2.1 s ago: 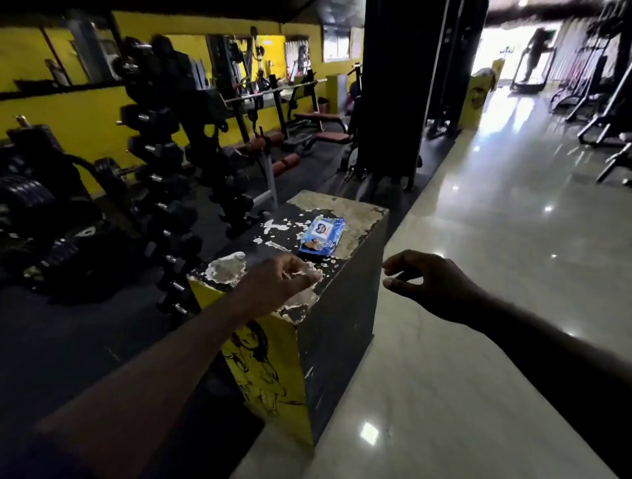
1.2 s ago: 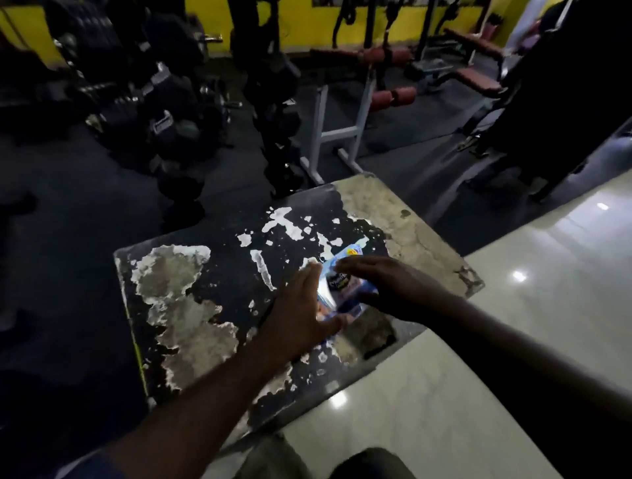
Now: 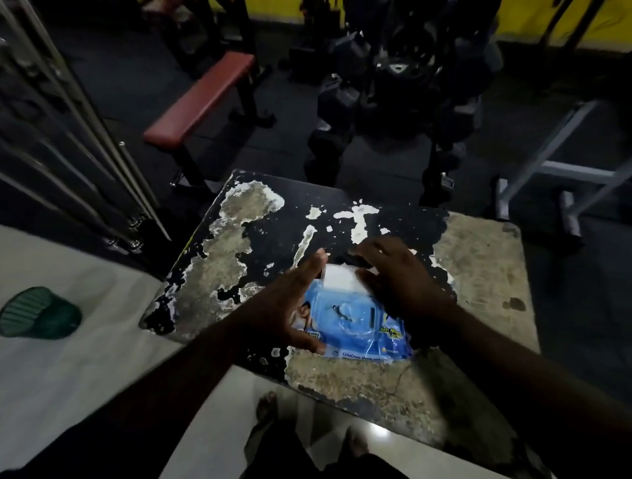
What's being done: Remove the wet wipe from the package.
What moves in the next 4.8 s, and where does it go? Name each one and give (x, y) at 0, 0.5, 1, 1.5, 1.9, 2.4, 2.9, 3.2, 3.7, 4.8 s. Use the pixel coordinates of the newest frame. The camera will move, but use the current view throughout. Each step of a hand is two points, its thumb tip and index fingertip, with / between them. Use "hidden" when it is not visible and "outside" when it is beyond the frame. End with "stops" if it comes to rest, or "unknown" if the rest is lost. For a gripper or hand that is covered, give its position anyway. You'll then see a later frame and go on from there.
blue wet wipe package: (350, 321) (343, 318) (341, 316) (355, 322) (359, 323) (353, 324) (344, 319) (324, 321) (320, 326) (365, 373)
white wet wipe: hidden hidden hidden (357, 270) (411, 281) hidden hidden hidden (346, 430) (454, 334)
left hand: (326, 349)/(323, 253) (324, 350)/(327, 261) (328, 349)/(329, 261) (355, 338)/(337, 254) (362, 307)/(334, 254) (333, 305)/(325, 266) (319, 289)/(328, 270) (311, 258)/(334, 269) (345, 293)/(334, 308) (461, 327)/(458, 317)
right hand: (361, 274)/(353, 257) (347, 317)/(372, 318) (349, 312)/(349, 309) (393, 252)/(388, 253) (416, 248)/(410, 253) (364, 355)/(361, 303) (313, 371)/(318, 294) (328, 374)/(358, 299) (327, 377)/(310, 367) (495, 322)/(497, 307)

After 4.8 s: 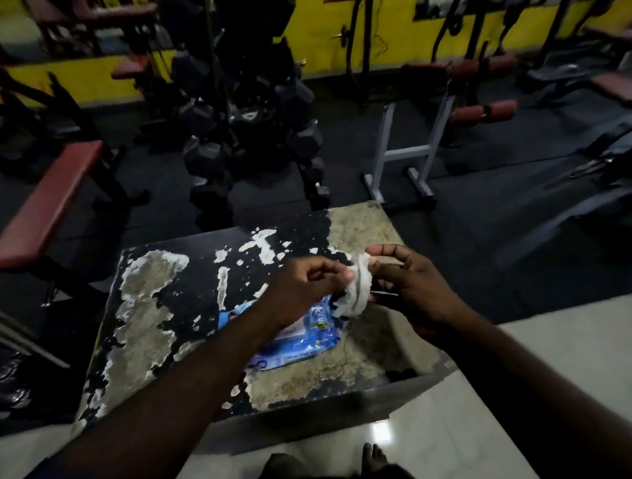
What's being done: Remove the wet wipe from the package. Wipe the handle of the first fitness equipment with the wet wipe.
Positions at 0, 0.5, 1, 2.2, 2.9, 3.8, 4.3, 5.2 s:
white wet wipe: (355, 286) (584, 418) outside hidden hidden hidden hidden hidden
left hand: (356, 278)/(354, 273) (574, 432)/(560, 412) unknown
right hand: (374, 264)/(372, 253) (605, 423)/(624, 416) unknown

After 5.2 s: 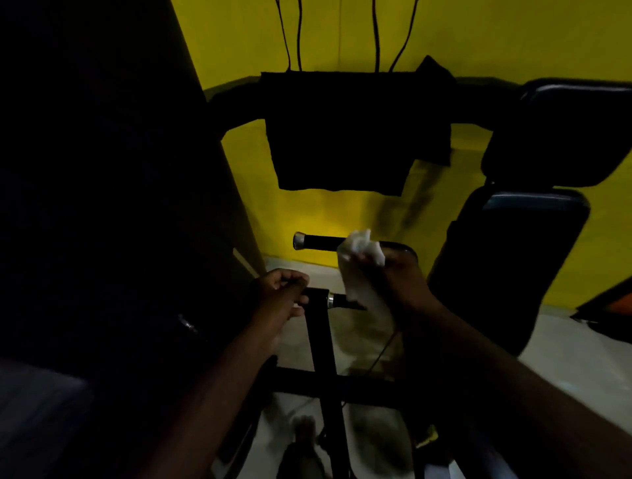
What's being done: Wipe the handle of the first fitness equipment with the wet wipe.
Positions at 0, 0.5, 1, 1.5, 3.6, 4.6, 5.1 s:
white wet wipe: (361, 265) (321, 244) (297, 231) (331, 231) (343, 214) (397, 249) (379, 242)

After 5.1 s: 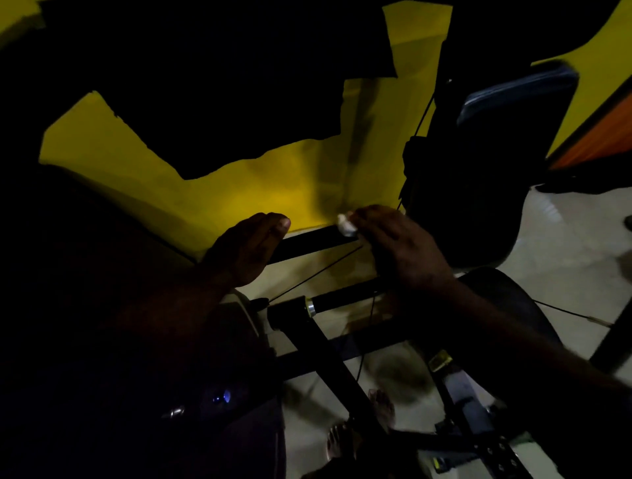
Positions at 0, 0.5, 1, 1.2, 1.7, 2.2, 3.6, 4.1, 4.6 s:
white wet wipe: (347, 225) (370, 229) (397, 234) (386, 252) (377, 253) (375, 265) (396, 293) (397, 248) (321, 257)
left hand: (298, 233)/(309, 228) (286, 233)/(291, 222) (292, 228)/(289, 246) (291, 226)/(281, 246) (292, 227)/(282, 244) (294, 224)/(285, 236) (292, 225)/(276, 251) (293, 226)/(275, 251) (282, 216)/(279, 203)

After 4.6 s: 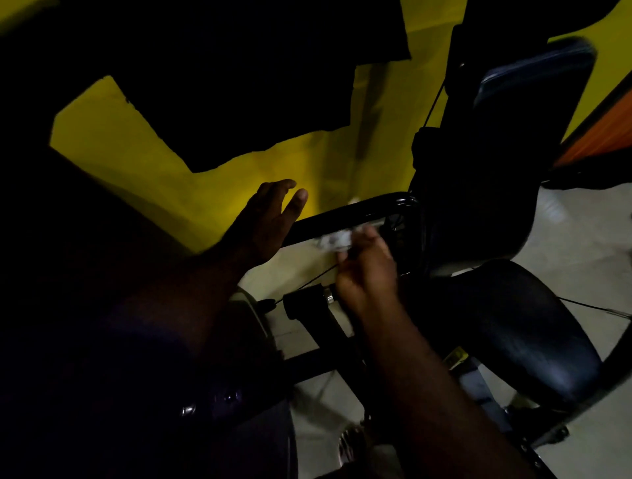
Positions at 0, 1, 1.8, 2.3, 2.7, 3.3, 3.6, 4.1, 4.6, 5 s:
white wet wipe: (339, 239) hidden (396, 266) (358, 274) (349, 275) (368, 315) (364, 294) (424, 267) (421, 259) (428, 214)
left hand: (300, 194)/(294, 185) (305, 196)/(291, 176) (329, 234)/(277, 240) stops
right hand: (344, 235)/(352, 221) (380, 210)/(365, 197) (396, 306)/(389, 262) (373, 309)/(356, 272) (369, 304)/(353, 276) (362, 315)/(364, 301) (373, 291)/(365, 277) (417, 269)/(418, 251) (418, 254)/(407, 258) (418, 235)/(411, 222)

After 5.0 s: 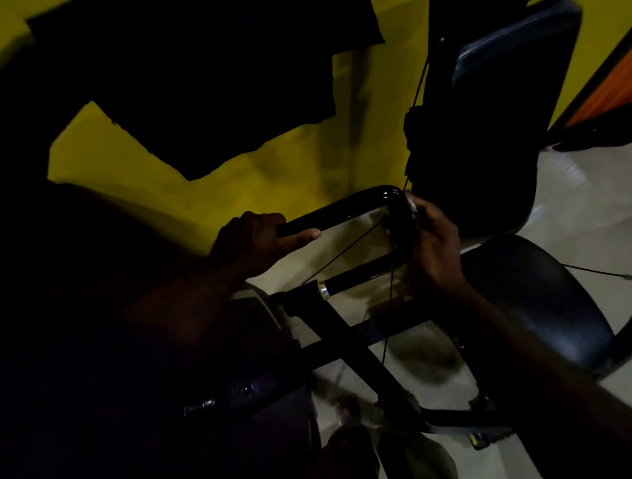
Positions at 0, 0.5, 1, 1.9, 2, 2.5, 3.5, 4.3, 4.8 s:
white wet wipe: (410, 203) (398, 209) (386, 215) (383, 229) (390, 244) (382, 247) (421, 232) (359, 182) (370, 172)
right hand: (402, 225)/(394, 213) (413, 218)/(403, 198) (410, 208)/(397, 206) (402, 263)/(384, 240) (403, 281)/(384, 252) (391, 280)/(376, 252) (413, 231)/(407, 225) (378, 222)/(354, 200) (385, 196)/(366, 183)

